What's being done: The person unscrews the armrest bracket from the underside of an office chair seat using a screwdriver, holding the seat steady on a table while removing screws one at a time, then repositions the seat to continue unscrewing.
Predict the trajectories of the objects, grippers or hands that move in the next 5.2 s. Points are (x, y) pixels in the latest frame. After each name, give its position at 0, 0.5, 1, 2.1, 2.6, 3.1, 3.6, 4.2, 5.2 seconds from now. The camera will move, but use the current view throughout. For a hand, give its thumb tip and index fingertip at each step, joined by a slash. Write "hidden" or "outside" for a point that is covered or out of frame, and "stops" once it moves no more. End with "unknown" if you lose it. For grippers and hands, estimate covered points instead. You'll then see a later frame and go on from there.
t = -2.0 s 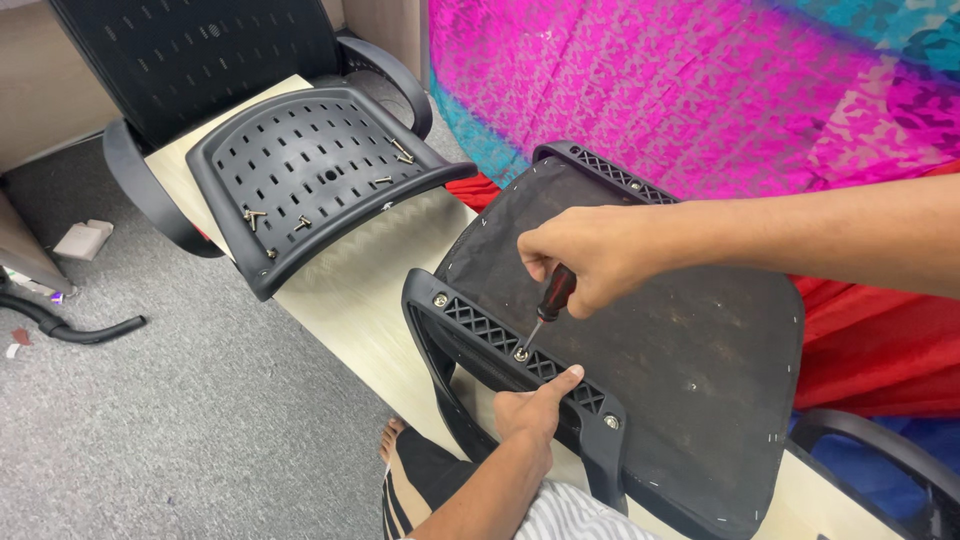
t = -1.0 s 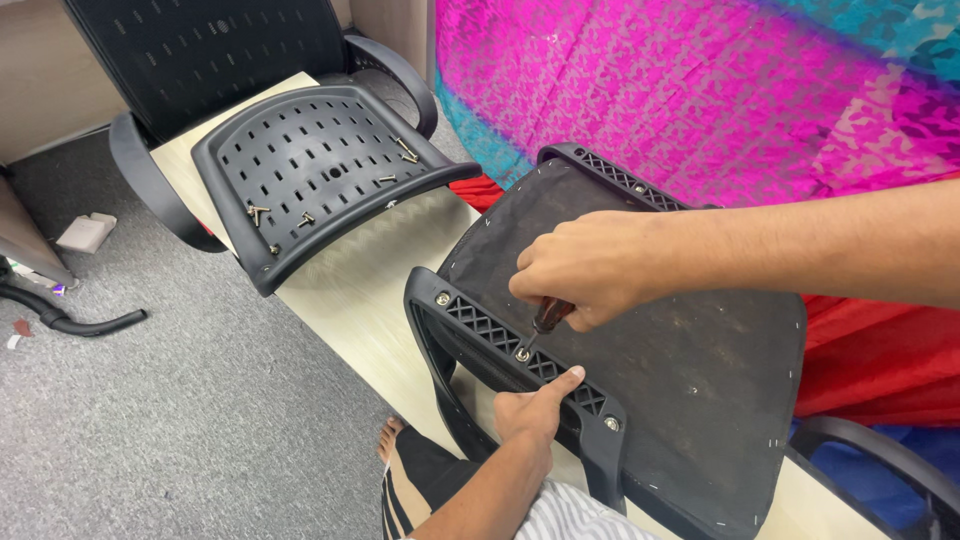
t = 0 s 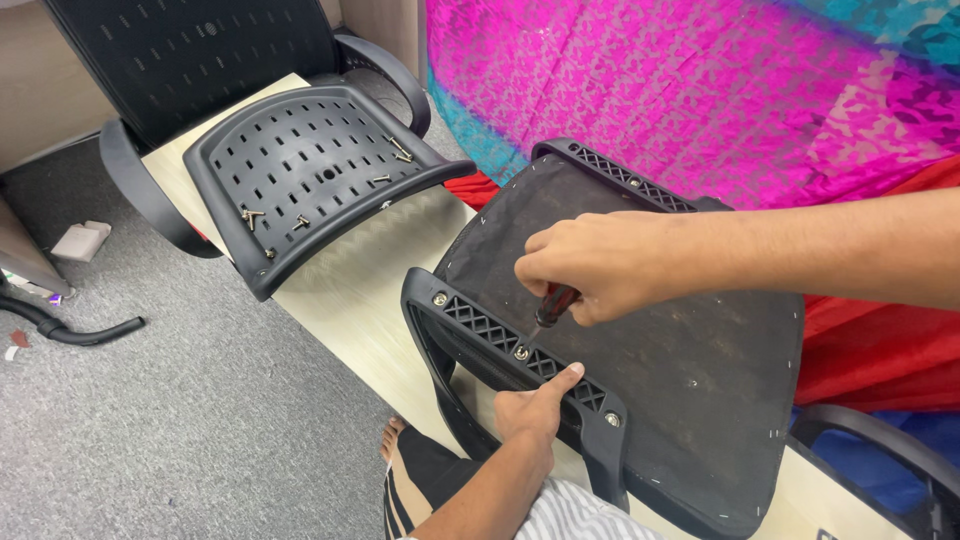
right hand: (582, 312)/(560, 292) (559, 308)/(579, 294) (586, 322)/(558, 300) (586, 314)/(561, 299) (562, 312)/(579, 294) (588, 318)/(565, 289) (567, 320)/(575, 299) (574, 310)/(563, 290) (555, 304)/(589, 300)

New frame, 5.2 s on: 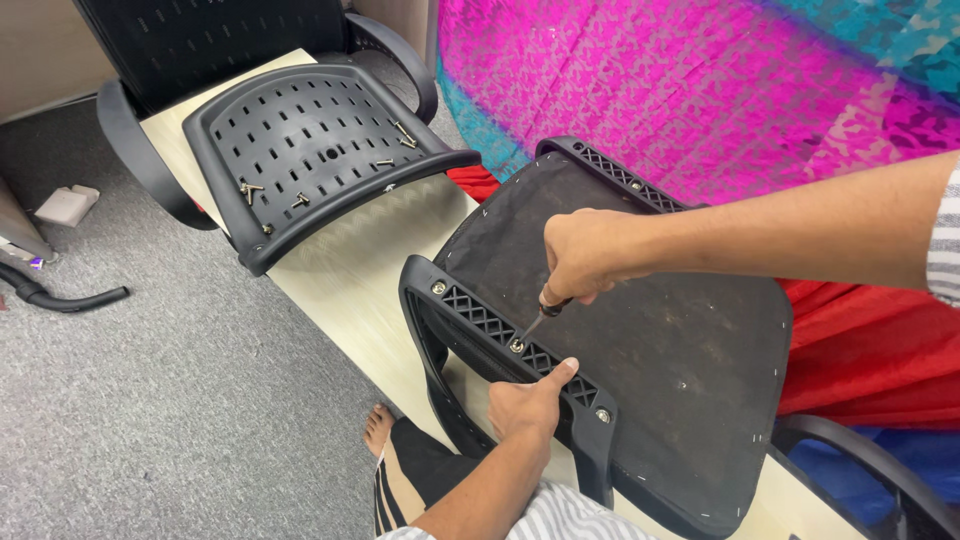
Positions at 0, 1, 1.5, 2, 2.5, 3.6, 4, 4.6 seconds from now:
red and black screwdriver: (547, 307) (545, 314) (552, 309) (545, 323) (578, 327) (729, 381) (745, 406) (741, 439)
black chair seat with armrests: (617, 330) (616, 329) (616, 332) (612, 333) (617, 337) (618, 321) (601, 319) (599, 305)
left hand: (575, 366)/(551, 400) (578, 367)/(550, 396) (579, 368)/(555, 398) (575, 368)/(540, 382) (580, 373)/(541, 389) (527, 360)/(465, 390) (572, 391)/(548, 422) (558, 379)/(543, 418)
right hand: (556, 300)/(590, 298) (554, 313)/(584, 290) (579, 311)/(581, 289) (554, 326)/(566, 298) (583, 325)/(624, 329) (732, 398)/(743, 383) (747, 421)/(765, 417) (742, 439)/(756, 452)

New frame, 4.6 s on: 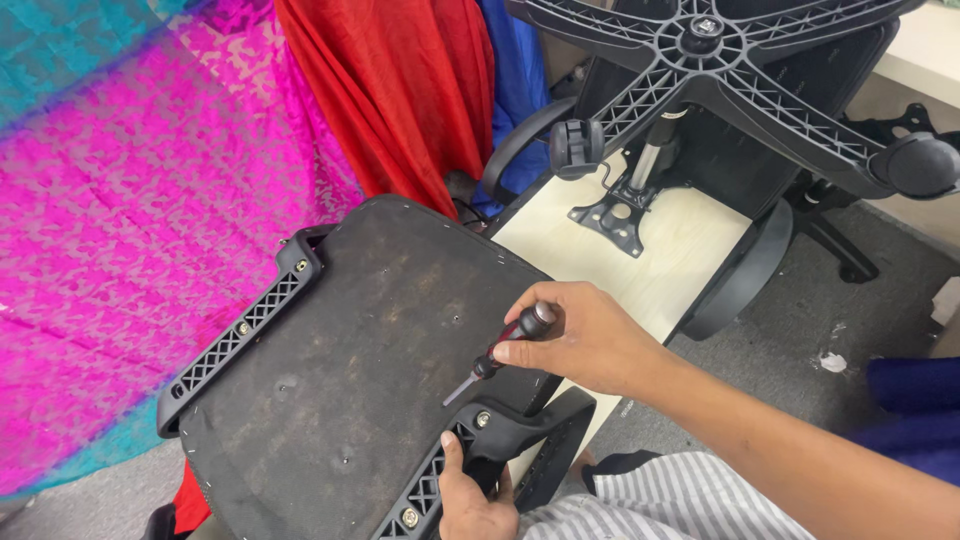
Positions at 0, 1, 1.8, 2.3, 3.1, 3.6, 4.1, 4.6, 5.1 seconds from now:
red and black screwdriver: (501, 351) (549, 330) (500, 347) (454, 372) (405, 409) (404, 415) (412, 412) (411, 413) (406, 404)
black chair seat with armrests: (365, 382) (373, 385) (369, 405) (363, 401) (365, 396) (363, 395) (364, 394) (361, 393) (352, 395)
left hand: (438, 439)/(475, 448) (415, 455)/(430, 447) (468, 440)/(458, 451) (471, 441)/(462, 452) (492, 442)/(482, 452) (496, 448)/(483, 461) (497, 444)/(486, 458) (494, 441)/(486, 456) (489, 439)/(486, 453)
right hand: (501, 357)/(511, 334) (571, 282)/(556, 289) (502, 308)/(490, 306) (436, 350)/(436, 339) (408, 426)/(342, 383) (388, 399)/(333, 378) (394, 402)/(374, 374) (383, 408)/(382, 374) (385, 402)/(385, 354)

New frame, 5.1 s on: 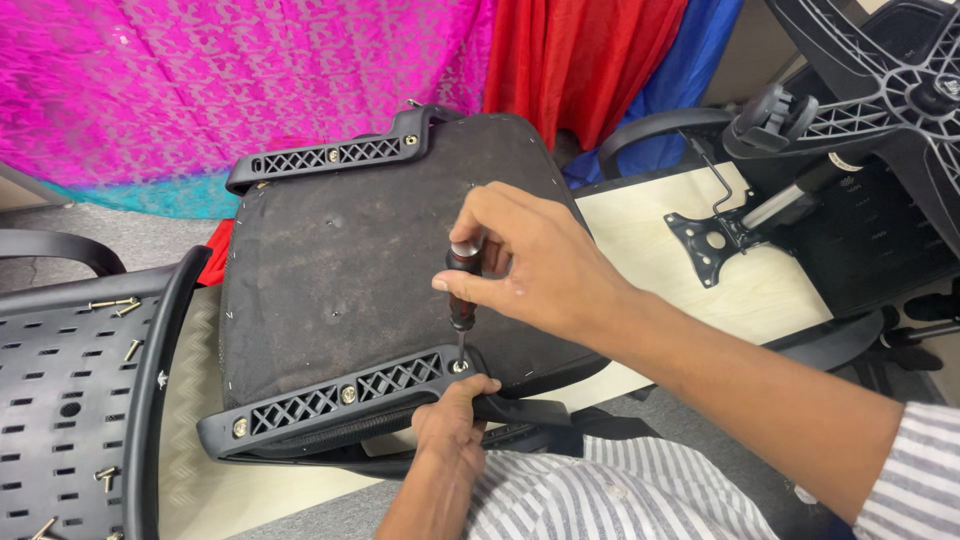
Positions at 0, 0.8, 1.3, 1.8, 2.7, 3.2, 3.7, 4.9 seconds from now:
red and black screwdriver: (463, 300) (478, 320) (492, 323) (482, 325) (487, 324) (489, 332) (486, 317) (481, 313)
black chair seat with armrests: (399, 274) (412, 288) (418, 288) (420, 293) (420, 296) (422, 292) (437, 281) (445, 285)
left hand: (491, 381)/(479, 392) (500, 369)/(489, 386) (504, 363)/(489, 379) (504, 364)/(490, 376) (504, 366)/(492, 383) (477, 378)/(474, 382) (445, 405)/(456, 382) (418, 393)/(456, 352)
right hand: (447, 287)/(471, 247) (493, 325)/(486, 310) (512, 326)/(508, 293) (506, 317)/(487, 299) (512, 321)/(481, 303) (495, 318)/(486, 295) (506, 302)/(474, 311) (501, 305)/(464, 296)

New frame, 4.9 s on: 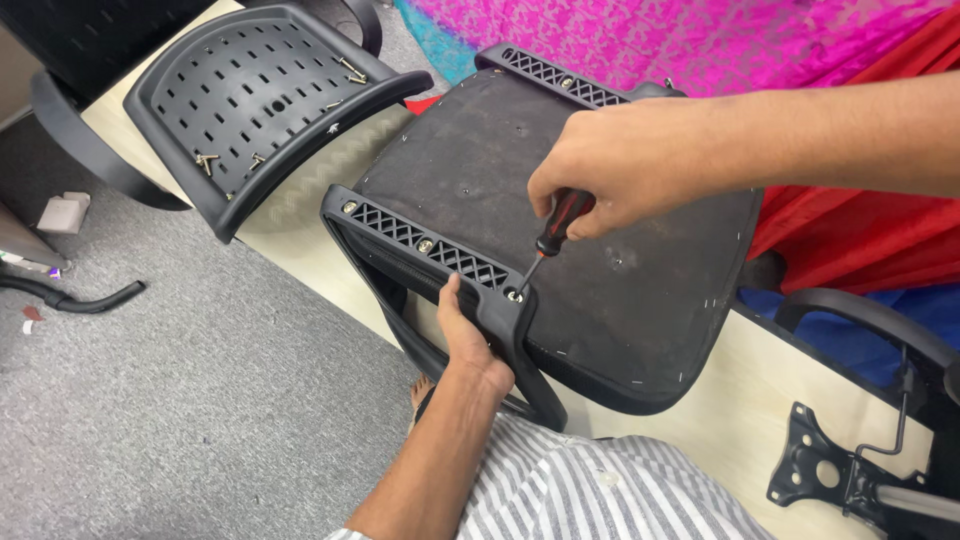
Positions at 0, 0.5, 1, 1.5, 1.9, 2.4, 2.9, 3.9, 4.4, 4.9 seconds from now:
red and black screwdriver: (550, 237) (538, 238) (549, 249) (554, 253) (549, 264) (544, 250) (544, 253) (552, 257) (540, 270) (559, 258)
black chair seat with armrests: (543, 228) (532, 223) (529, 223) (523, 221) (522, 227) (527, 225) (524, 227) (522, 227) (519, 225) (512, 228)
left hand: (455, 280)/(506, 286) (457, 279)/(499, 291) (465, 282)/(501, 297) (467, 280)/(492, 298) (469, 282)/(489, 303) (473, 281)/(496, 304) (474, 284)/(494, 311) stops
right hand: (570, 241)/(550, 216) (542, 244)/(537, 222) (566, 257)/(541, 243) (568, 261)/(546, 252) (548, 263)/(573, 251) (569, 256)/(545, 241) (552, 266)/(541, 253) (580, 264)/(557, 244) (569, 275)/(551, 259) (568, 265)/(568, 245)

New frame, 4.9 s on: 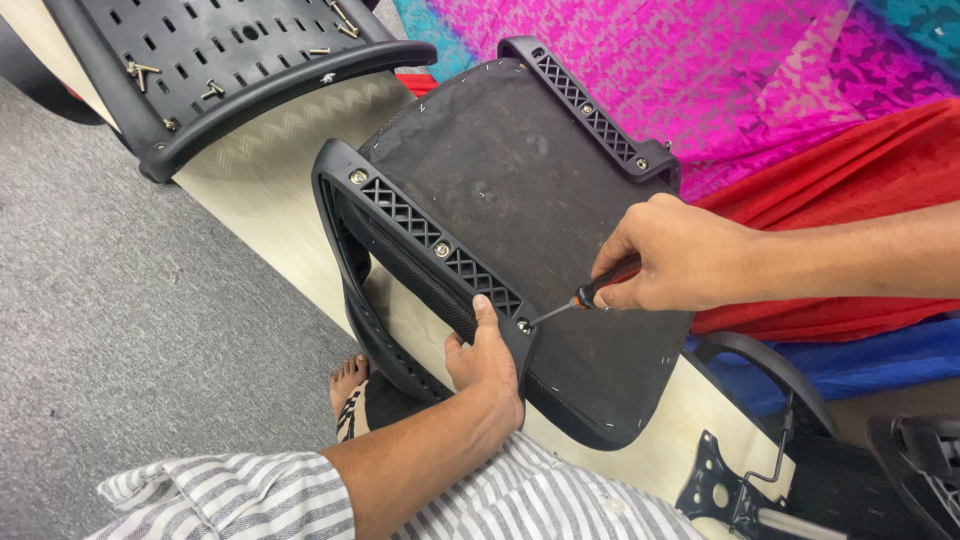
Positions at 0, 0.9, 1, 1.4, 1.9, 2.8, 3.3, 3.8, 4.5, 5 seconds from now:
red and black screwdriver: (593, 291) (596, 293) (594, 299) (601, 294) (608, 296) (600, 307) (599, 298) (599, 307) (596, 308) (603, 319)
right hand: (605, 302)/(601, 280) (633, 305)/(603, 289) (632, 315)/(598, 295) (629, 311)/(600, 280) (628, 315)/(613, 281) (620, 320)/(622, 300) (612, 314)/(588, 290) (601, 317)/(610, 291) (596, 312)/(622, 301) (603, 316)/(613, 328)

